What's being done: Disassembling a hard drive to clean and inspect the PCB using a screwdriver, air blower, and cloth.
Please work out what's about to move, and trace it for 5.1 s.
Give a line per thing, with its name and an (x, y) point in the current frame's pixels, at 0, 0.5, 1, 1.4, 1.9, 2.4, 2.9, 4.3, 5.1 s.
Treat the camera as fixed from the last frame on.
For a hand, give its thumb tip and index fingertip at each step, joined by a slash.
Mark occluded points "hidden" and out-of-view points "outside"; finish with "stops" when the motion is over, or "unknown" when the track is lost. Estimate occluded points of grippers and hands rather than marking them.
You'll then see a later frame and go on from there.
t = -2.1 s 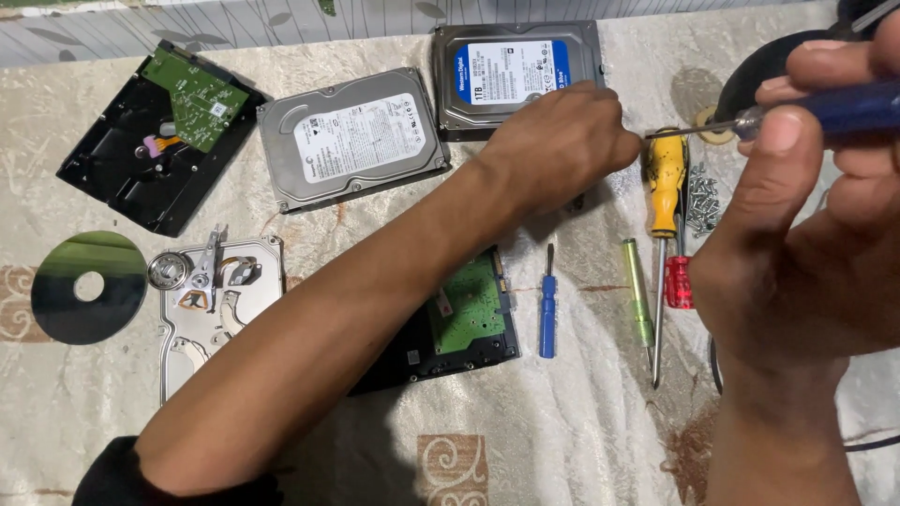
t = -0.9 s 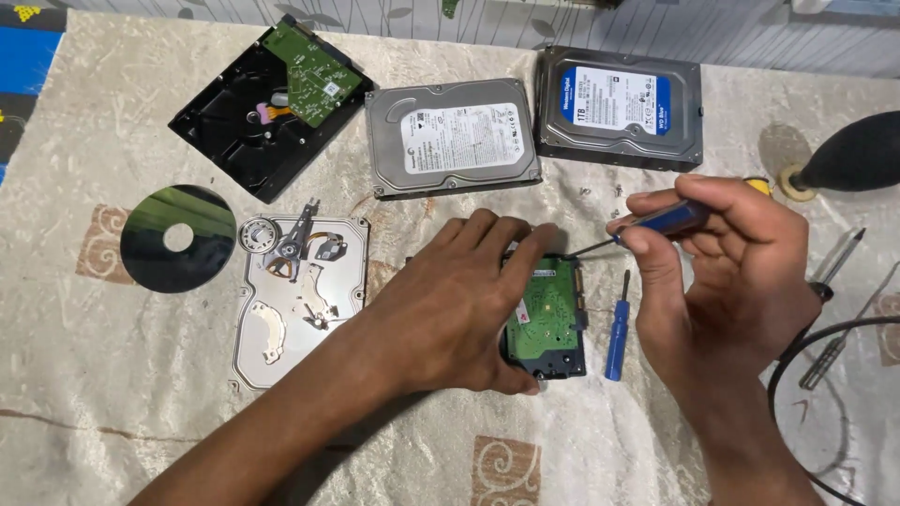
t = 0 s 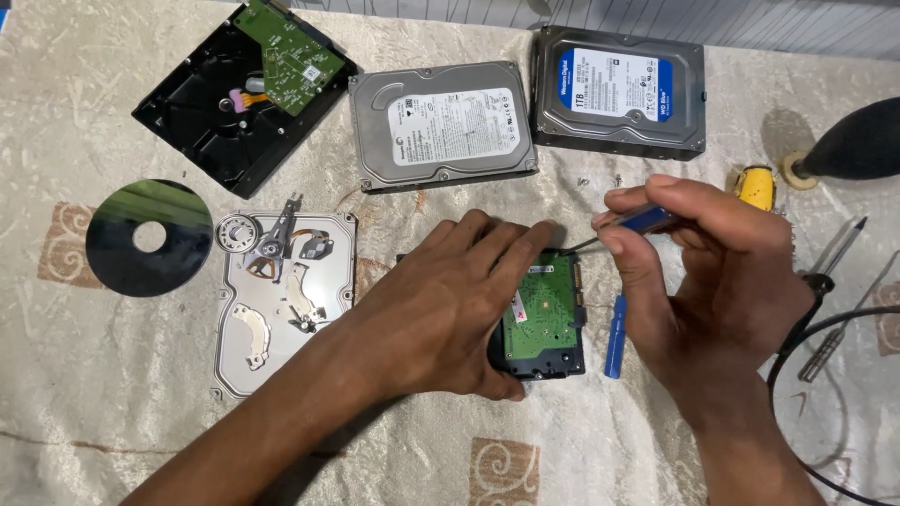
dark blue-handled screwdriver with long shaft: (629, 226) (636, 223) (635, 235) (627, 233) (650, 208) (647, 216) (631, 222) (623, 231) (639, 224)
right hand: (612, 226)/(667, 196) (617, 226)/(681, 196) (617, 233)/(674, 205) (627, 231)/(648, 202) (639, 196)/(696, 153) (653, 204)/(694, 162) (633, 217)/(663, 174) (634, 232)/(628, 200) (610, 218)/(650, 180)

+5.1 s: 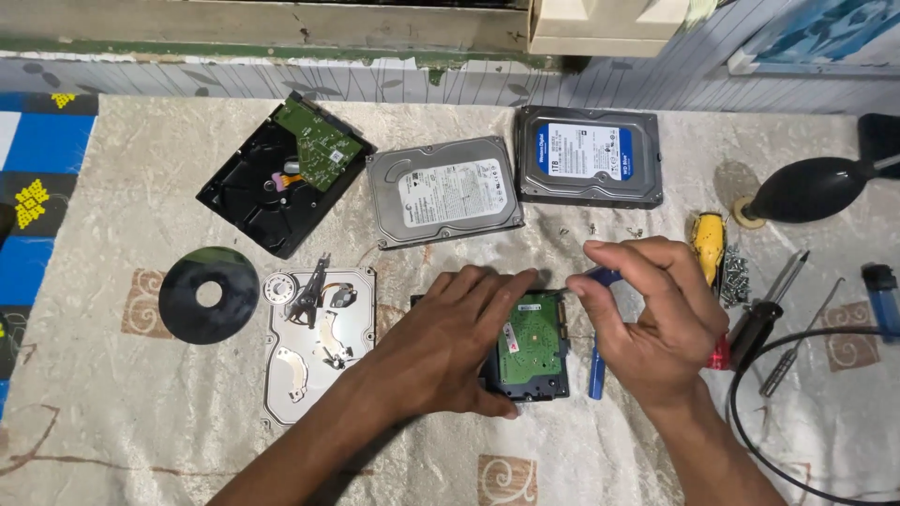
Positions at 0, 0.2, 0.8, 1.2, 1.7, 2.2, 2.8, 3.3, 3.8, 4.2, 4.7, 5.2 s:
dark blue-handled screwdriver with long shaft: (593, 278) (592, 280) (575, 282) (581, 260) (572, 240) (585, 269) (596, 241) (610, 251) (773, 235) (821, 226) stops
tiny silver screw: hidden hidden hidden hidden hidden hidden hidden hidden (643, 231) (699, 215) hidden hidden
left hand: (511, 422)/(535, 272) (539, 389)/(548, 263) (552, 366)/(553, 266) (509, 402)/(533, 267) (549, 321)/(552, 228) (559, 271)/(549, 267) (555, 266)/(568, 260) (549, 278)/(560, 250) (541, 265)/(533, 267) (590, 238)/(568, 243) (666, 234)/(638, 227) (647, 242)/(641, 238)
right hand: (572, 273)/(599, 246) (572, 277)/(597, 246) (554, 293)/(604, 261) (559, 263)/(605, 237) (573, 248)/(586, 213) (542, 262)/(582, 226) (594, 251)/(596, 195) (584, 239)/(612, 218) (772, 210)/(807, 200) (842, 198)/(869, 196) (822, 193)/(863, 192) (816, 192)/(863, 193)

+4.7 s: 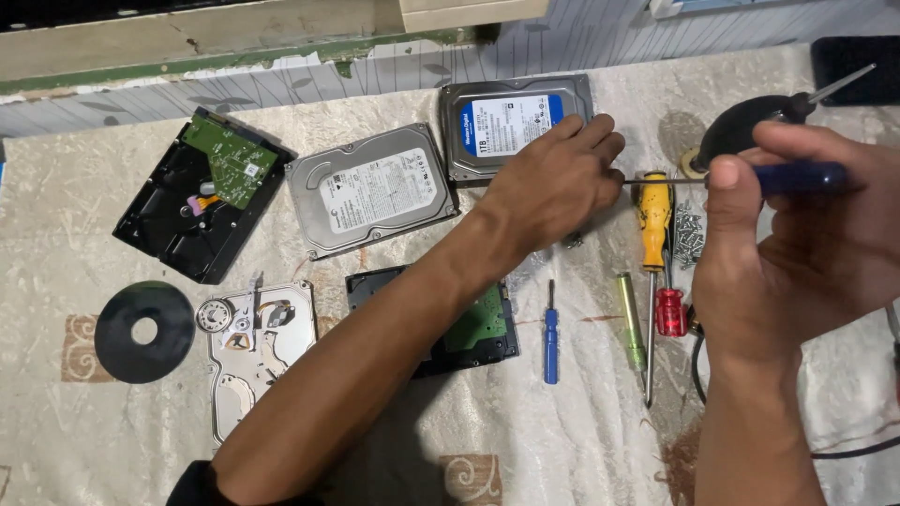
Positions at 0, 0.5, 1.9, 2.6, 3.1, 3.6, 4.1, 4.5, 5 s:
dark blue-handled screwdriver with long shaft: (745, 179) (747, 180) (649, 360) (576, 359) (562, 356) (555, 286) stops
green hard drive circuit board: (478, 315) (478, 315) (478, 315) (478, 315) (478, 315) (474, 299) (476, 300) (478, 302) (502, 297)
left hand: (607, 201)/(578, 197) (591, 211)/(583, 208) (419, 338)/(412, 284) (429, 371)/(389, 282) (449, 357)/(405, 285) (456, 348)/(417, 276) (454, 349)/(421, 280) (454, 352)/(422, 287) (441, 351)/(412, 287)
right hand: (730, 143)/(773, 136) (724, 142)/(772, 136) (644, 387)/(654, 389) (552, 397)/(559, 375) (548, 382)/(552, 364) (486, 343)/(497, 318) (494, 332)/(502, 319) (499, 331)/(509, 322) (531, 333)/(535, 331)

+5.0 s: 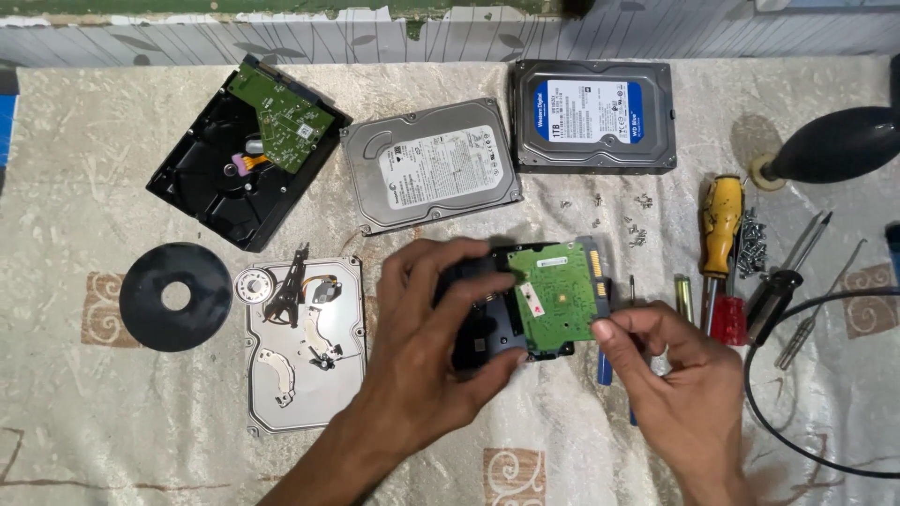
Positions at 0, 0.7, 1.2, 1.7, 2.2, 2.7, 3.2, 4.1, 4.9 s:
green hard drive circuit board: (558, 292) (483, 301) (472, 319) (473, 312) (467, 309) (481, 312) (486, 313) (479, 304) (441, 280)
black rubber air blower: (837, 146) (837, 146) (837, 146) (837, 146) (837, 146) (837, 146) (837, 146) (837, 146) (708, 209)
left hand: (525, 348)/(504, 279) (501, 392)/(469, 232) (408, 332)/(506, 296) (409, 324)/(514, 284) (400, 335)/(497, 245) (418, 351)/(508, 251) (416, 354)/(501, 248) (430, 329)/(499, 240) (394, 339)/(451, 213)
right hand: (601, 333)/(603, 332) (557, 347)/(568, 345) (477, 437)/(460, 324) (519, 421)/(497, 302) (513, 455)/(487, 361) (461, 474)/(478, 359) (515, 434)/(548, 310) (825, 170)/outside unknown

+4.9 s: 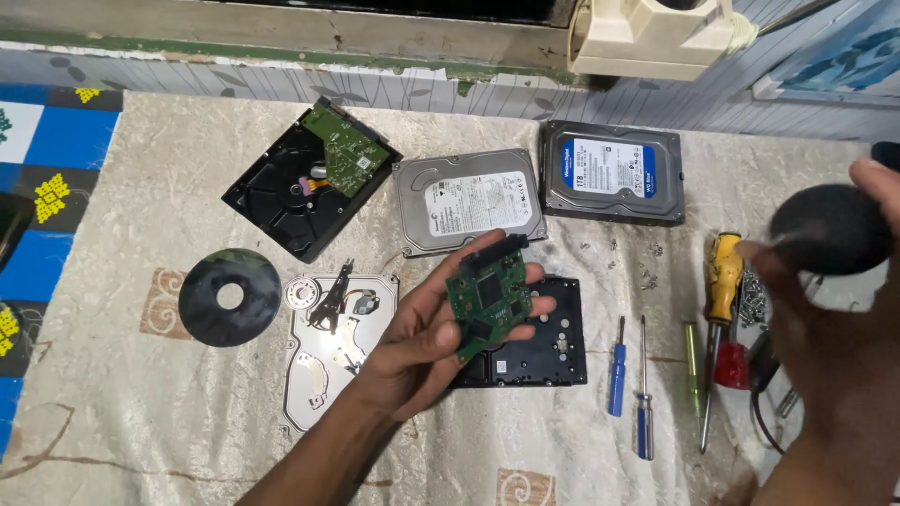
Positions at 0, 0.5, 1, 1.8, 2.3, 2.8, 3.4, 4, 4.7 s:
green hard drive circuit board: (489, 295) (499, 291) (499, 289) (491, 300) (492, 305) (488, 315) (494, 307) (496, 316) (506, 319)
black rubber air blower: (728, 254) (643, 285) (654, 306) (653, 311) (537, 349) (596, 323) hidden (531, 380) (583, 399)
left hand: (457, 336)/(498, 240) (498, 350)/(488, 234) (500, 351)/(486, 231) (454, 301)/(524, 261) (448, 275)/(524, 261) (444, 292)/(528, 264) (450, 271)/(527, 264) (456, 274)/(538, 284) (466, 283)/(541, 292)

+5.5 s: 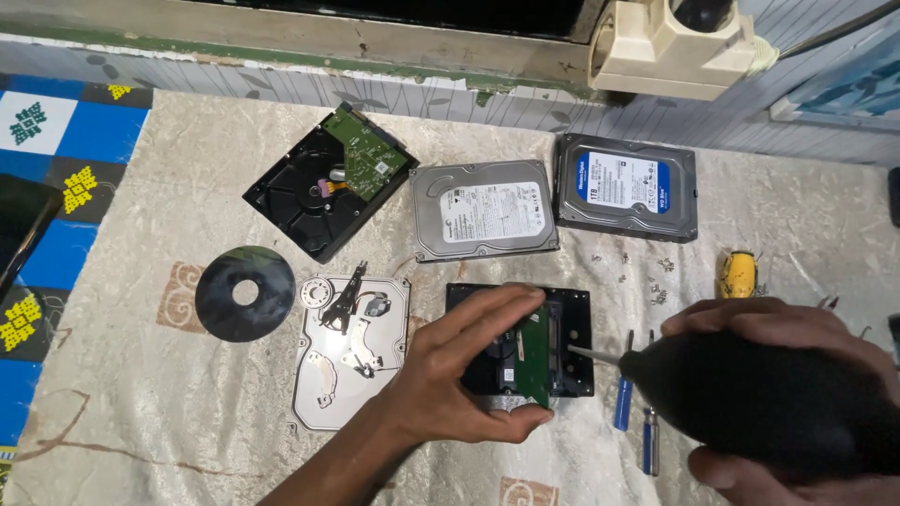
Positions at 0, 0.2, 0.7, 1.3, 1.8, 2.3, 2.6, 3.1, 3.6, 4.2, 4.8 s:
green hard drive circuit board: (536, 351) (537, 351) (532, 349) (489, 326) (495, 329) (497, 322) (512, 335) (518, 339) (523, 346) (519, 349) (512, 342)
black rubber air blower: (759, 401) (745, 421) (804, 357) (821, 262) (736, 269) (740, 302) (649, 416) (618, 430) (630, 421) (677, 384) (724, 380)
left hand: (554, 414)/(536, 298) (553, 412)/(535, 298) (538, 404)/(527, 290) (448, 288)/(528, 269) (459, 295)/(534, 281) (456, 288)/(541, 280) (472, 297)/(555, 297) (478, 303)/(548, 309) (482, 310)/(554, 315) (482, 312)/(567, 308) (472, 308)/(558, 300)
right hand: (686, 459)/(732, 309) (701, 492)/(701, 349) (754, 374)/(821, 285) (796, 249)/(872, 240) (718, 245)/(755, 247) (725, 365)/(717, 249) (643, 444)/(595, 353) (669, 439)/(604, 371) (619, 439)/(611, 362) (607, 418)/(680, 329) (652, 436)/(704, 306)

